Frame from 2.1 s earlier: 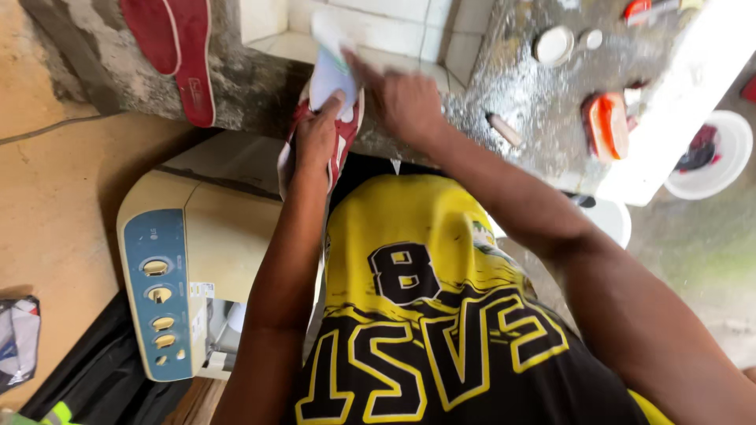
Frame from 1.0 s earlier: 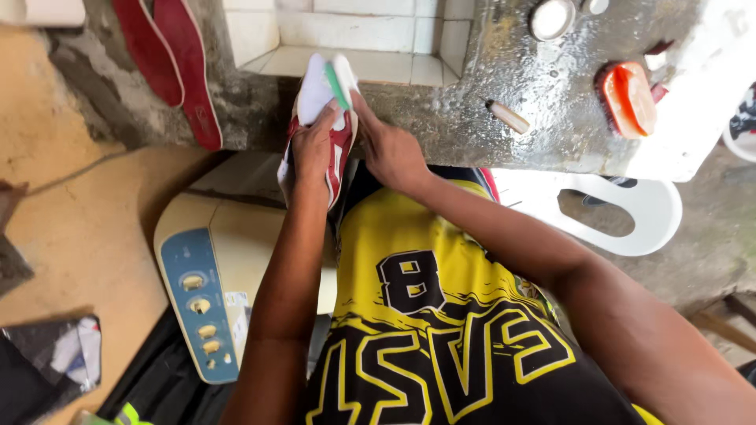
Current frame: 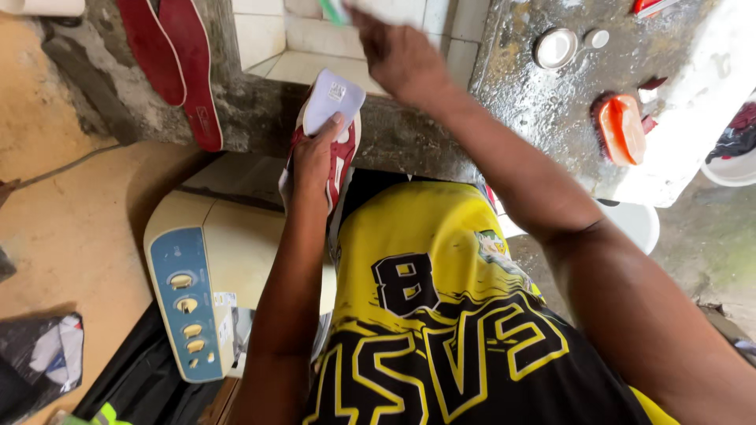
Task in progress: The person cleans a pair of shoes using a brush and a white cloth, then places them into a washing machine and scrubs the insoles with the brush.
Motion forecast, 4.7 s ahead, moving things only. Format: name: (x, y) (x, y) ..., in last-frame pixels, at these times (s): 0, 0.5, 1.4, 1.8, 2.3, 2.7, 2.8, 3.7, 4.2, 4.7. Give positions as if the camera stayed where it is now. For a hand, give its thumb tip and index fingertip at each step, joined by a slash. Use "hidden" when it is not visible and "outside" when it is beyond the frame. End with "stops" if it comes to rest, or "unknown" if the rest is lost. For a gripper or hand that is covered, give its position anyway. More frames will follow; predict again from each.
red and white sneaker: (325, 142) (328, 143) (320, 148) (318, 146) (312, 152) (313, 159) (312, 163) (316, 156) (317, 150) (318, 148)
green and white scrub brush: (343, 12) (332, 41) (313, 96) (303, 86) (342, 116) (344, 97) (336, 97) (322, 90) (337, 110) (399, 35)
left hand: (335, 119)/(336, 109) (323, 106)/(330, 114) (325, 133)/(325, 112) (320, 115)/(326, 111) (318, 126)/(327, 124) (320, 128)/(322, 117) (321, 128)/(318, 115) (325, 123)/(329, 119) (254, 126)/(322, 111) (271, 120)/(321, 105)

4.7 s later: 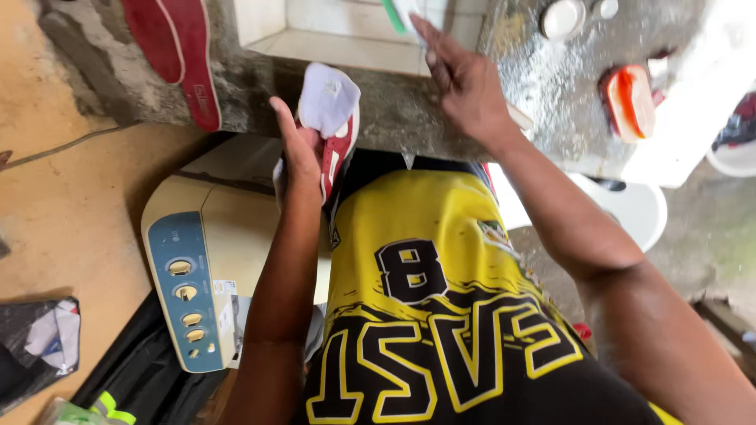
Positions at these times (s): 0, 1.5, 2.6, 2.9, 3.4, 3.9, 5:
red and white sneaker: (324, 139) (308, 39) (299, 1) (288, 5) (299, 56) (316, 89) (312, 91)
green and white scrub brush: (408, 18) (322, 88) (349, 48) (319, 131) (361, 15) hidden (327, 60)
left hand: (277, 110)/(326, 96) (206, 34)/(296, 14) (152, 1)/outside (154, 12)/(246, 60) (199, 45)/(289, 70) (272, 61)/(324, 56) (277, 62)/(305, 72)
right hand: (430, 75)/(410, 28) (383, 139)/(350, 103) (398, 101)/(384, 74) (364, 163)/(333, 142) (415, 66)/(389, 42) outside (376, 85)/(337, 50)

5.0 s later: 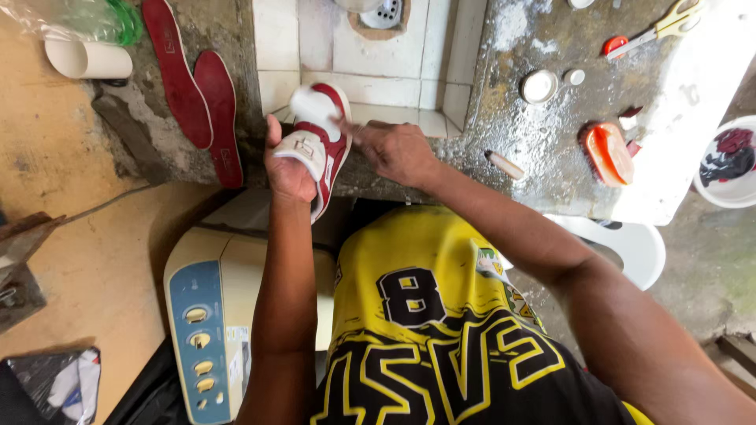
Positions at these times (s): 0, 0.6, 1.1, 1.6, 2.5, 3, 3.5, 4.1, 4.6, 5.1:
red and white sneaker: (317, 142) (289, 161) (288, 163) (313, 160) (331, 169) (349, 173) (347, 171) (319, 185) (342, 170) (338, 178)
green and white scrub brush: (331, 116) (381, 79) (337, 169) (316, 216) (538, 118) (553, 139) (552, 126) stops
white cloth: hidden hidden hidden hidden hidden hidden (556, 223) (550, 222) (544, 221) (558, 283)
left hand: (287, 119)/(312, 127) (374, 175)/(327, 126) (366, 179)/(337, 136) (372, 182)/(347, 135) (377, 222)/(363, 197) (372, 230)/(361, 209) (366, 217)/(360, 197) (334, 237)/(319, 195) (356, 206)/(338, 180) (310, 162)/(306, 146)
right hand: (372, 136)/(338, 109) (418, 127)/(390, 88) (378, 198)/(354, 185) (362, 222)/(329, 215) (557, 154)/(561, 146) (562, 153)/(577, 135) (526, 233)/(530, 232) (509, 158)/(515, 157) (563, 224)/(564, 227) (608, 311)/(593, 290)

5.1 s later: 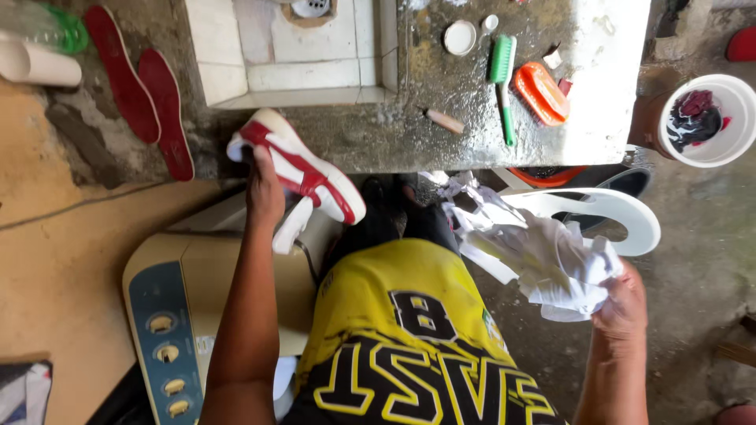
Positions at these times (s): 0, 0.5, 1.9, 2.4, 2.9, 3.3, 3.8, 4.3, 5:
red and white sneaker: (298, 169) (300, 168) (290, 183) (286, 171) (285, 178) (285, 177) (282, 182) (229, 157) (210, 133)
white cloth: (549, 257) (603, 278) (363, 149) (337, 174) (359, 193) (324, 142) (336, 163) (353, 155) (326, 192)
left hand: (261, 150)/(264, 143) (249, 144)/(250, 130) (221, 177)/(264, 138) (234, 178)/(270, 147) (214, 179)/(258, 138) (210, 176)/(257, 134) (188, 186)/(253, 148) (129, 197)/(212, 135) (118, 179)/(181, 124)
right hand: (609, 279)/(589, 260) (536, 236)/(516, 211) (242, 123)/(252, 113) (301, 219)/(299, 203) (346, 176)/(334, 177) (299, 120)/(293, 120) (328, 145)/(316, 141) (355, 136)/(337, 125) (321, 170)/(309, 164)

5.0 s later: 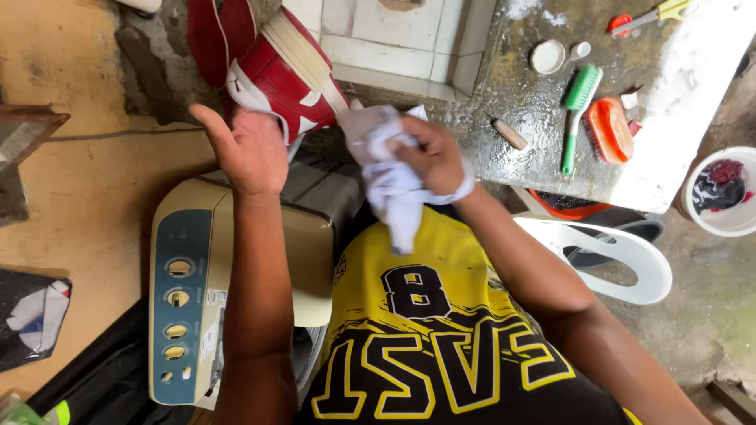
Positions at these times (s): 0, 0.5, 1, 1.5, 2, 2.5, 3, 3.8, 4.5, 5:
red and white sneaker: (289, 83) (354, 131) (346, 135) (367, 121) (384, 127) (397, 124) (385, 127) (359, 99) (321, 133) (294, 144)
white cloth: (392, 171) (435, 141) (409, 124) (407, 131) (436, 148) (461, 194) (435, 135) (455, 131) (393, 116) (589, 279)
left hand: (193, 110)/(257, 64) (387, 196)/(387, 184) (386, 180)/(382, 175) (384, 169)/(371, 132) (383, 158)/(385, 133) (393, 157)/(397, 135) (386, 155)/(391, 127) (373, 122)/(371, 99) (384, 146)/(374, 110) (333, 161)/(328, 133)
right hand: (393, 148)/(382, 139) (454, 146)/(442, 127) (384, 145)/(380, 127) (395, 125)/(396, 111) (441, 120)/(438, 116) (477, 198)/(468, 191) (411, 94)/(417, 80) (509, 95)/(506, 91) (356, 161)/(350, 138) (642, 334)/(627, 329)

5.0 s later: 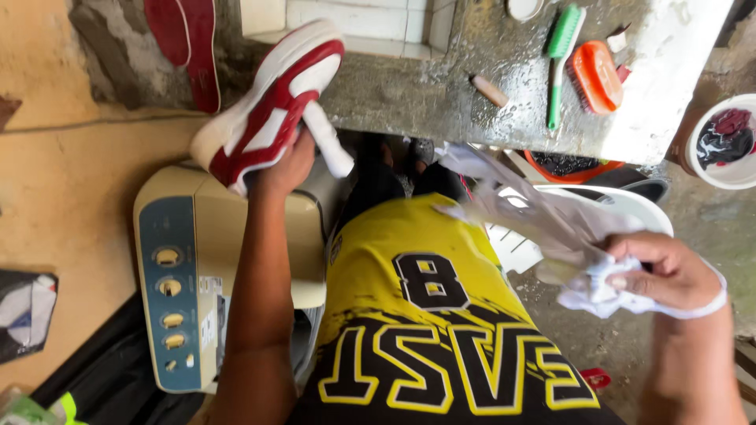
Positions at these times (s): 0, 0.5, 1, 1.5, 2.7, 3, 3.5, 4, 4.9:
red and white sneaker: (272, 109) (286, 141) (264, 182) (307, 201) (348, 164) (339, 166) (353, 151) (366, 151) (431, 201)
white cloth: (573, 248) (520, 231) (520, 231) (520, 231) (520, 231) hidden hidden hidden hidden
beige washing machine lid: (260, 246) (260, 246) (260, 246) (260, 246) (260, 246) (247, 249) (152, 312) (165, 278) (165, 278)
round translucent spinner cover: hidden hidden hidden hidden hidden hidden (221, 250) (232, 242) (228, 233)
left hand: (312, 127)/(307, 98) (286, 128)/(288, 116) (276, 172)/(280, 160) (325, 198)/(328, 185) (284, 252)/(286, 247) (300, 291)/(308, 279) (220, 356)/(216, 333) (239, 285)/(248, 267) (306, 171)/(302, 163)
right hand: (622, 286)/(608, 282) (549, 283)/(546, 282) (397, 164)/(389, 158) (359, 145)/(344, 175) (402, 164)/(376, 170) (392, 159)/(371, 168) (404, 145)/(379, 155) (416, 152)/(394, 153) (463, 222)/(441, 209)

